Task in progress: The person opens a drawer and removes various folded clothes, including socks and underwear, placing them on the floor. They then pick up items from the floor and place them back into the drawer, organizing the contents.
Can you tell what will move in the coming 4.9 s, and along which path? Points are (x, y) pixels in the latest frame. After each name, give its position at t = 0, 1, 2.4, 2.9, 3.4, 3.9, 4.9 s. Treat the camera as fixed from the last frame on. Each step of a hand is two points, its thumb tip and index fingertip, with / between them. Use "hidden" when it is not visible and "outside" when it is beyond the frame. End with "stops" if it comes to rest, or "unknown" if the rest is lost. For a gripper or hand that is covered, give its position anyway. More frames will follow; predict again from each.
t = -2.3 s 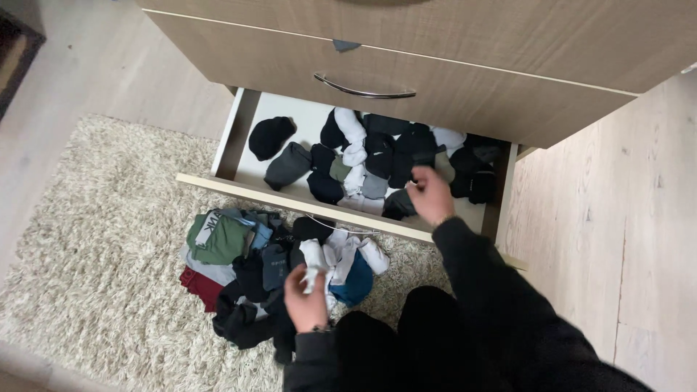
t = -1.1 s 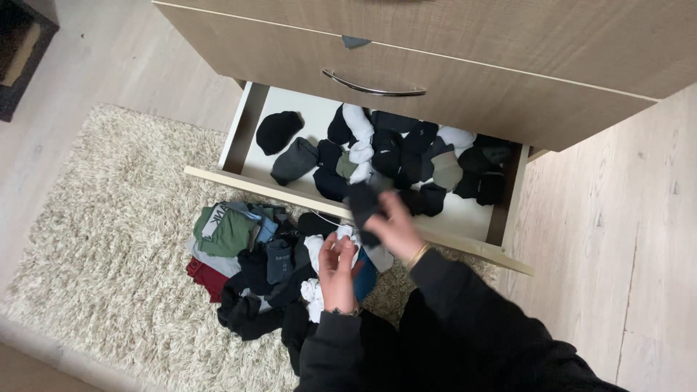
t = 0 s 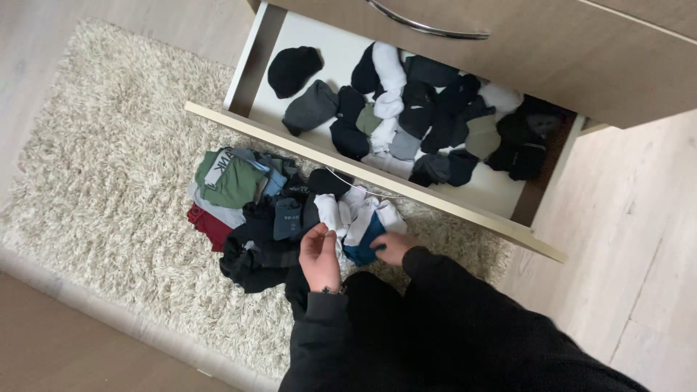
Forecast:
teal garment: (365, 242) (486, 250) (550, 182) stops
thick white sock roll: (388, 65) (388, 65) (388, 65) (391, 78) (355, 138) (342, 161) (261, 165)
left hand: (330, 234)/(324, 227) (365, 227)/(359, 216) (373, 209)/(370, 199) (352, 202)/(349, 195) (358, 168)/(349, 160) (364, 175)/(348, 176) (287, 187)/(259, 178)
right hand: (376, 254)/(372, 247) (523, 239)/(515, 227) (435, 139)/(443, 116) (377, 119)/(392, 95) (371, 194)/(371, 174) (406, 180)/(416, 165) (387, 192)/(399, 179)

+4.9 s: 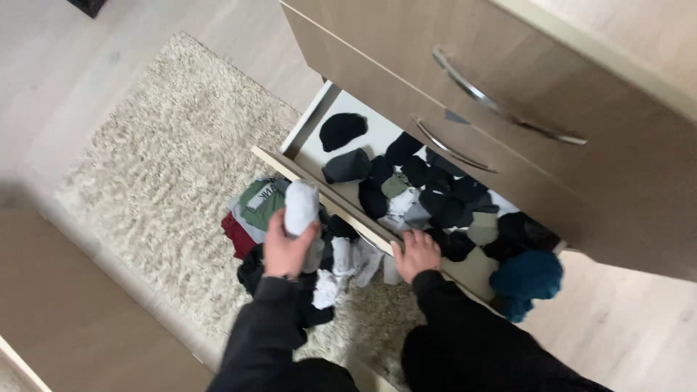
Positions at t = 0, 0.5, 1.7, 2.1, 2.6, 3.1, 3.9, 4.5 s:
thick white sock roll: (301, 206) (296, 214) (299, 231) (328, 229) stops
black socks with white logo: (440, 204) (440, 204) (440, 204) (440, 204) (440, 204) (438, 188) (350, 252) (341, 266)
left hand: (315, 226)/(293, 211) (311, 228)/(290, 222) (315, 238)/(292, 243) (334, 251)/(317, 238) (412, 240)/(412, 228) (411, 239)/(412, 225) (349, 242)/(326, 227) (343, 253)/(320, 236)
right hand: (393, 243)/(406, 234) (391, 242)/(402, 231) (397, 239)/(408, 231) (400, 233)/(408, 230) (430, 213)/(434, 206) (428, 199)/(442, 184) (401, 255)/(398, 241) (451, 207)/(459, 190)

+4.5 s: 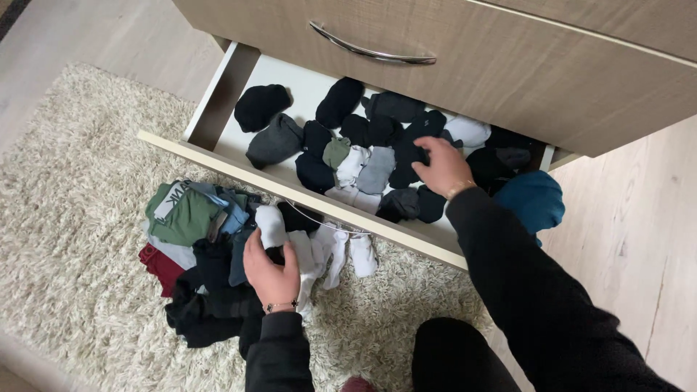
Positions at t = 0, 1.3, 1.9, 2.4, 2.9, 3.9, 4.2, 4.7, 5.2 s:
black sock roll: (406, 166) (246, 231) (245, 211) (244, 198) stops
small black sock ball: (430, 205) hidden (428, 202) (437, 201) (326, 239) (234, 243) (214, 251) hidden hidden
dark gray and black socks: (400, 204) (400, 204) (400, 204) (400, 204) (400, 204) (405, 192) (337, 186) (237, 241) (227, 247)
left hand: (290, 245)/(255, 230) (259, 236)/(232, 226) (286, 237)/(269, 224) (308, 237)/(299, 225) (341, 247)/(323, 216) (250, 245)/(223, 235) (309, 233)/(290, 213) (251, 239)/(235, 232) (245, 252)/(193, 256)
right hand: (413, 165)/(418, 143) (384, 202)/(386, 176) (435, 214)/(422, 183) (445, 210)/(437, 184) (338, 249)/(320, 213) (412, 193)/(409, 175) (349, 191)/(351, 163) (343, 190)/(342, 170) (359, 200)/(345, 183)

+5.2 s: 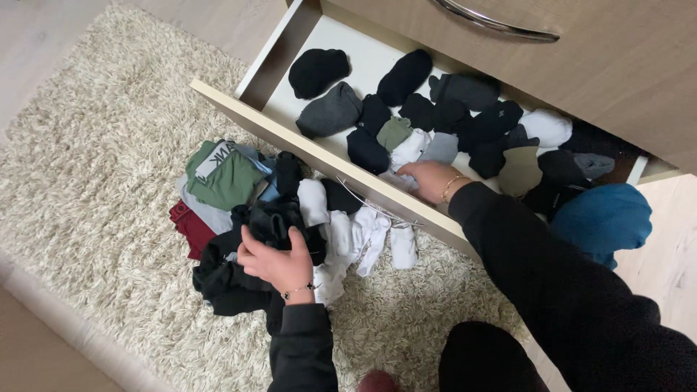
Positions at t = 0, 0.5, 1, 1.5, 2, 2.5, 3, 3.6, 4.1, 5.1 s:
folded white socks: (401, 180) (410, 165) (346, 209) (220, 225) (236, 224) (239, 238) stops
light gray socks: (440, 149) (440, 149) (440, 149) (440, 149) (434, 160) (446, 167) (338, 213) (224, 251) (223, 263) (223, 263)
beige and gray socks: (519, 171) (519, 171) (519, 171) (519, 171) (519, 171) (519, 171) (519, 171) (519, 171) (502, 172) (452, 174)
dark gray folded socks: (487, 159) (487, 159) (487, 159) (487, 159) (487, 159) (487, 159) (487, 159) (487, 159) (482, 163) (503, 156)
left hand: (293, 230)/(242, 228) (327, 223)/(290, 206) (369, 233)/(334, 201) (244, 237)/(198, 226) (252, 233)/(226, 221) (302, 221)/(291, 205) (328, 223)/(317, 196) (251, 254)/(220, 245) (258, 244)/(237, 235) (361, 242)/(350, 222)
right hand: (412, 191)/(399, 171) (420, 174)/(418, 160) (370, 232)/(363, 212) (428, 167)/(433, 147) (419, 187)/(421, 159) (429, 177)/(434, 167) (342, 275)/(336, 229) (419, 199)/(416, 176) (476, 178)/(486, 150) (449, 200)/(453, 138)

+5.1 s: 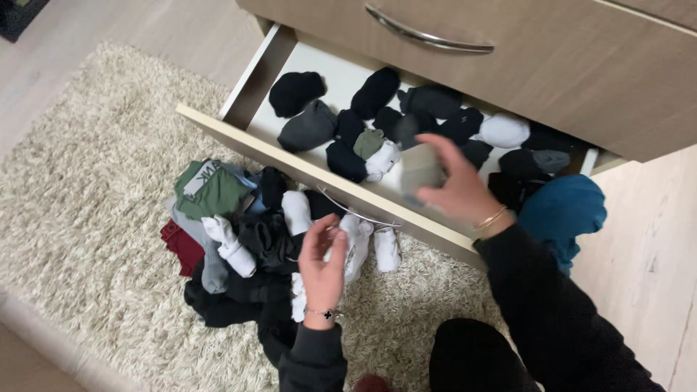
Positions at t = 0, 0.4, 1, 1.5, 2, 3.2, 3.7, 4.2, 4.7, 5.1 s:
beige and gray socks: (420, 170) (325, 224) (256, 197) (272, 196) (258, 197) stops
white socks with dark logo: (382, 160) (382, 160) (382, 160) (389, 163) (399, 157) (239, 229) stops
navy sock bundle: (345, 161) (345, 161) (345, 161) (345, 161) (345, 161) (345, 161) (345, 161) (347, 158) (306, 166) (272, 222)
left hand: (342, 237)/(332, 220) (333, 234)/(307, 217) (266, 211)/(243, 184) (279, 208)/(257, 187) (315, 216)/(306, 203) (260, 238)/(224, 234) (296, 210)/(276, 195) (324, 193)/(311, 177) (326, 206)/(288, 182) (286, 231)/(260, 221)
right hand: (419, 193)/(419, 139) (334, 248)/(316, 194) (378, 174)/(376, 154) (399, 168)/(389, 145) (412, 163)/(408, 152) (376, 168)/(377, 156) (358, 169)/(371, 155) (361, 169)/(364, 165) (332, 183)/(332, 155) (348, 215)/(343, 196)

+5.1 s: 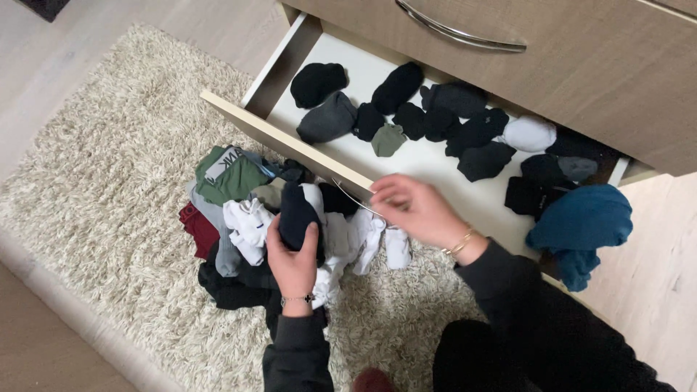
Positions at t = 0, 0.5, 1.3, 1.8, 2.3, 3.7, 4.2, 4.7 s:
navy sock bundle: (297, 216) (344, 227) (388, 250) stops
dark gray folded socks: (485, 161) (485, 161) (488, 162) (479, 149) (351, 209) (300, 195) stops
black socks with small gray mark: (477, 131) (477, 131) (477, 131) (477, 131) (477, 131) (481, 133) (477, 125) (376, 190)
left hand: (310, 225)/(285, 214) (354, 246)/(332, 227) (371, 209)/(360, 195) (371, 214)/(361, 200) (365, 227)/(352, 208) (372, 187)/(358, 167) (374, 190)/(361, 172) (385, 215)/(350, 174)
right hand: (375, 214)/(370, 194) (449, 189)/(449, 177) (501, 175)/(499, 148) (490, 160)/(495, 153) (372, 226)/(366, 214) (494, 140)/(482, 120) (476, 140)/(483, 116) (381, 199)/(379, 184)

